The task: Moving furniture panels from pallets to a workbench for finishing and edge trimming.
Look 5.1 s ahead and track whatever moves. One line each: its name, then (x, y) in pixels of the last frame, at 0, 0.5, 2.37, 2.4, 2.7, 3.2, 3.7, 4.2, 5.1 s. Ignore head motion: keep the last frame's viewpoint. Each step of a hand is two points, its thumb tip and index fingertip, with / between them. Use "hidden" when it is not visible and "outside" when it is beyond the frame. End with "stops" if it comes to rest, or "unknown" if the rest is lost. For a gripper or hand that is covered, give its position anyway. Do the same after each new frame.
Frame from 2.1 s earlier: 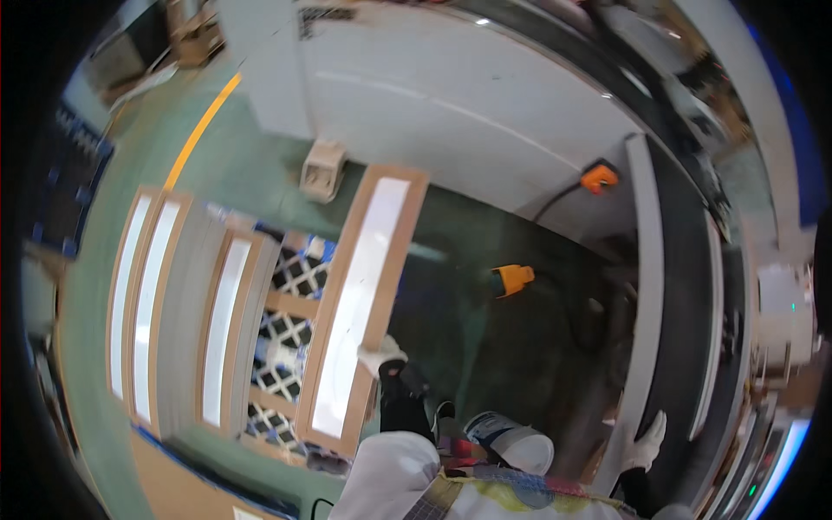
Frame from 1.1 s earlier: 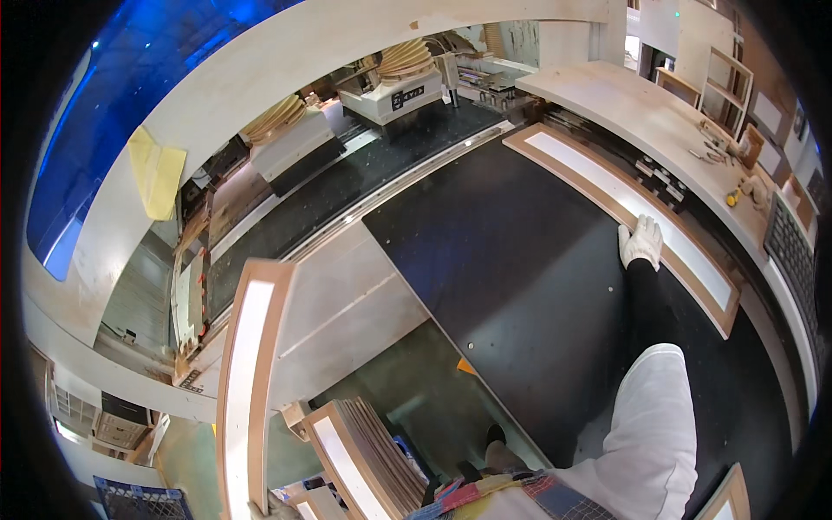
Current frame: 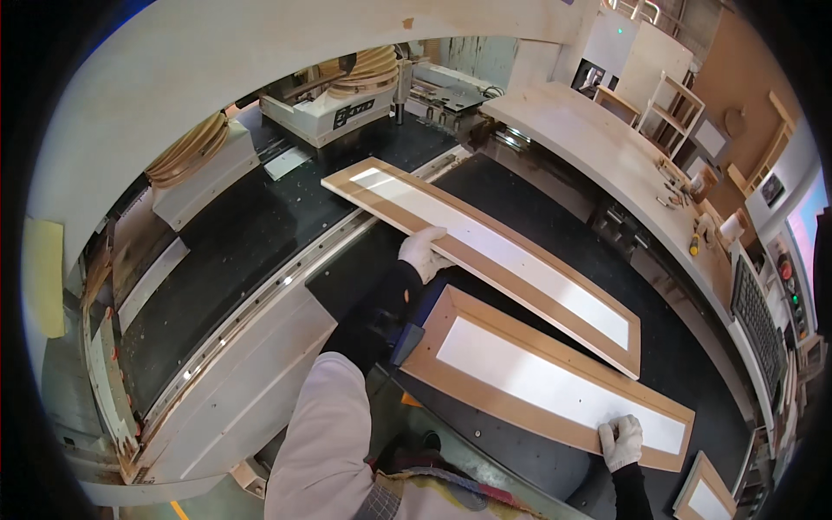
long wood-framed panel with white center: (501, 250) (502, 226) (525, 195) (527, 194) (519, 182) (516, 173) (512, 172) (528, 179) (533, 184)
left hand: (442, 229)/(448, 225) (459, 248)/(451, 220) (467, 204)/(464, 184) (469, 205)/(465, 185) (474, 193)/(469, 175) (476, 185)/(469, 169) (478, 183)/(470, 168) (480, 190)/(472, 180) (458, 198)/(458, 183)
right hand: (604, 429)/(612, 425) (578, 342)/(590, 310) (582, 320)/(597, 303) (587, 314)/(604, 296) (589, 288)/(602, 282) (594, 276)/(606, 272) (598, 277)/(609, 270) (598, 278)/(609, 276) (587, 269)/(597, 263)

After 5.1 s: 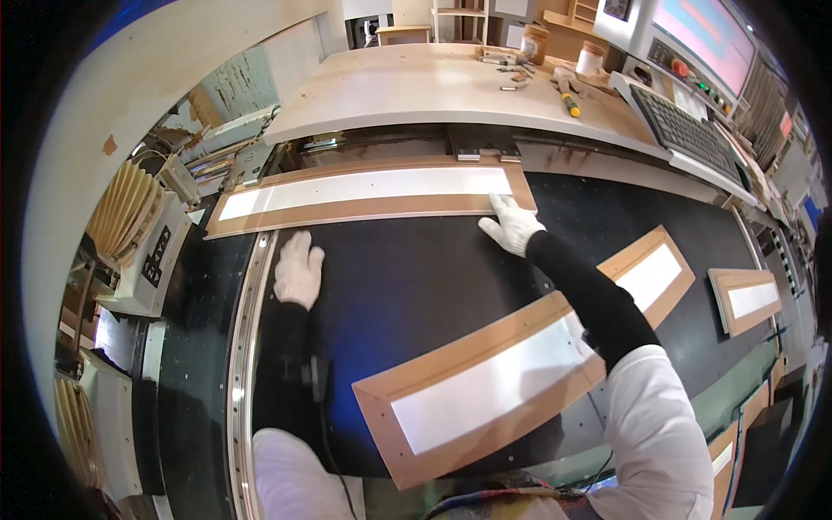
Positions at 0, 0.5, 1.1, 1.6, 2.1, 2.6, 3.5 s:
long wood-framed panel with white center: (370, 191) (512, 209) (512, 209) (512, 209) (512, 209) hidden hidden
long wood-framed panel with white center: (533, 364) (569, 380) (604, 369) (690, 311) (713, 291) (698, 264) (698, 264)
left hand: (316, 250)/(306, 234) (311, 463)/(334, 463) outside (653, 413)/(644, 397) (710, 319)/(697, 322) (745, 398)/(735, 400) (759, 380)/(755, 378)
right hand: (491, 218)/(496, 203) (566, 404)/(562, 373) (645, 420)/(621, 414) (752, 352)/(744, 345) (749, 323)/(744, 335) (726, 424)/(717, 431) (744, 452)/(742, 457)

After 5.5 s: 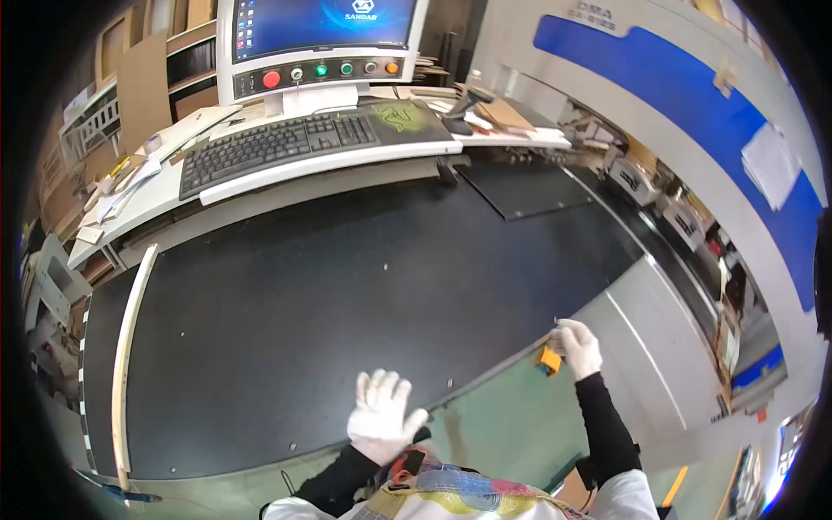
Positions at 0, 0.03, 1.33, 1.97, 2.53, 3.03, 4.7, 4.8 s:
black computer mouse: (446, 173) (446, 173) (502, 143) (415, 126) (415, 126) (415, 126) hidden hidden
black rectangular panel: (523, 188) (523, 188) (523, 188) (523, 188) (535, 187) (529, 195) (238, 339) (264, 336)
left hand: (419, 412)/(404, 385) (432, 407)/(416, 382) (437, 325)/(431, 312) (444, 321)/(438, 310) (430, 327)/(426, 309) (466, 360)/(459, 343) (206, 418)/(207, 425) (246, 417)/(245, 436)
right hand: (569, 338)/(564, 334) (553, 315)/(548, 310) (496, 134)/(487, 144) (433, 120)/(431, 111) (529, 226)/(525, 215) (517, 239)/(520, 235) (311, 378)/(318, 343) (318, 394)/(321, 353)

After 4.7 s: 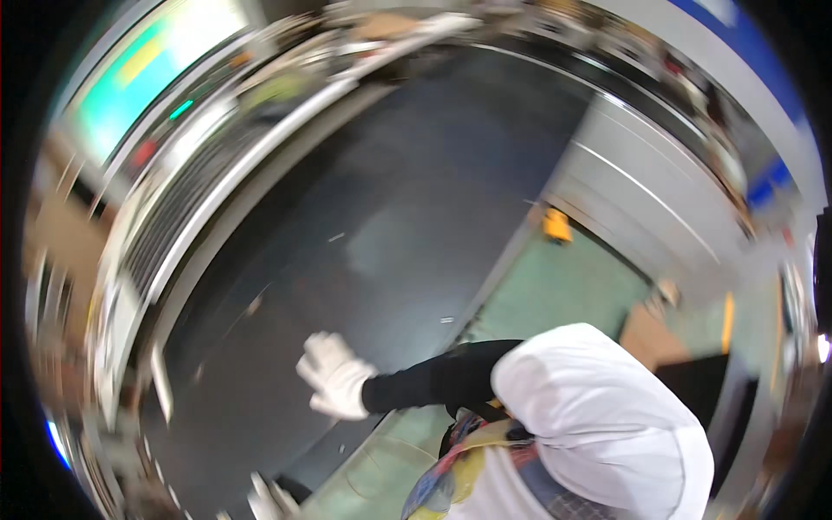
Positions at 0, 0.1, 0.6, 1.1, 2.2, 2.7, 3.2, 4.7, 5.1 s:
black rectangular panel: (247, 403) (267, 387) hidden hidden hidden hidden hidden (234, 405) (234, 405)
black rectangular panel: hidden hidden (723, 414) (724, 420) (728, 425) (735, 429) (711, 441) (542, 99) (518, 55)
left hand: (270, 474)/(274, 477) (294, 460)/(304, 473) (581, 344)/(576, 340) (710, 362)/(715, 353) (716, 352)/(717, 341) (719, 355)/(712, 358) (721, 381)/(717, 365) (513, 166)/(493, 142) (483, 108)/(464, 98)
right hand: (323, 398)/(312, 362) (337, 409)/(320, 370) (642, 371)/(640, 373) (653, 502)/(640, 508) (657, 506)/(645, 509) outside outside (587, 90)/(587, 89) (529, 90)/(522, 77)

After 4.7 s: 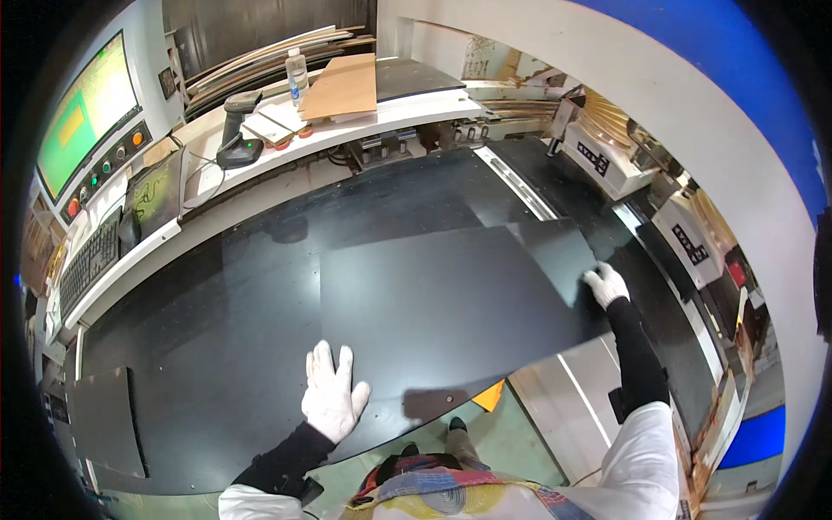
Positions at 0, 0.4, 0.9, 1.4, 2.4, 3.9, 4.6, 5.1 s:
black rectangular panel: (455, 312) (467, 215) (468, 180) (463, 180) (461, 178) hidden hidden hidden
left hand: (363, 387)/(347, 349) (395, 270)/(375, 246) (410, 230)/(390, 209) (426, 224)/(403, 204) (429, 221)/(406, 201) outside outside unknown
right hand: (587, 279)/(592, 271) (498, 249)/(500, 225) (500, 210)/(500, 191) (512, 208)/(509, 188) (514, 208)/(510, 187) outside (104, 489)/(100, 475) unknown

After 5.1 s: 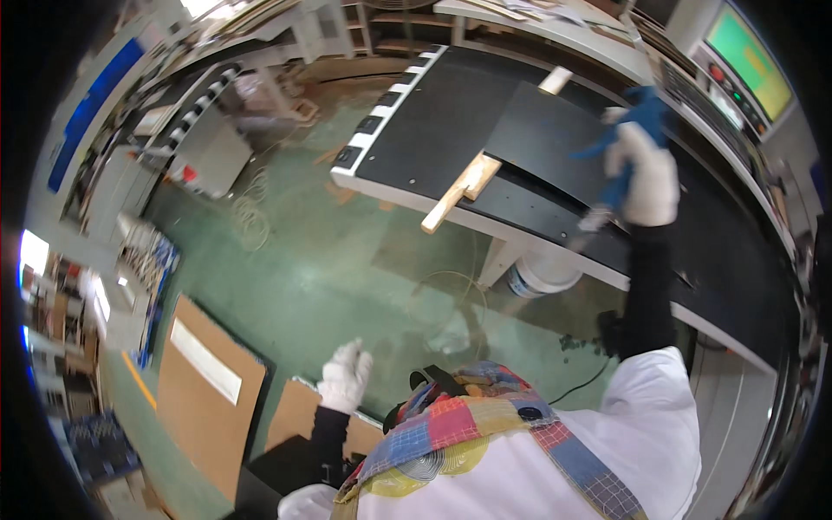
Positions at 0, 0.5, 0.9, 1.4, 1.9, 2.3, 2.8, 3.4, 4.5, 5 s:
blue air blow gun: (633, 136) (578, 158) (606, 105) (651, 114) (604, 79) (602, 80) (672, 138) (699, 239) (668, 212) (437, 204)
left hand: (366, 357)/(358, 341) (483, 199)/(469, 172) (515, 173)/(495, 140) (510, 170)/(496, 141) (509, 171)/(496, 143) (510, 169)/(495, 141) (504, 167)/(490, 141) (500, 158)/(486, 137) (502, 161)/(486, 141) (321, 365)/(319, 367)
right hand: (623, 130)/(609, 127) (581, 191)/(596, 206) (599, 137)/(618, 152) (644, 131)/(651, 140) (583, 99)/(600, 110) (590, 100)/(605, 109) (659, 157)/(672, 168) (688, 268)/(702, 283) (655, 238)/(651, 246) (494, 202)/(491, 195)

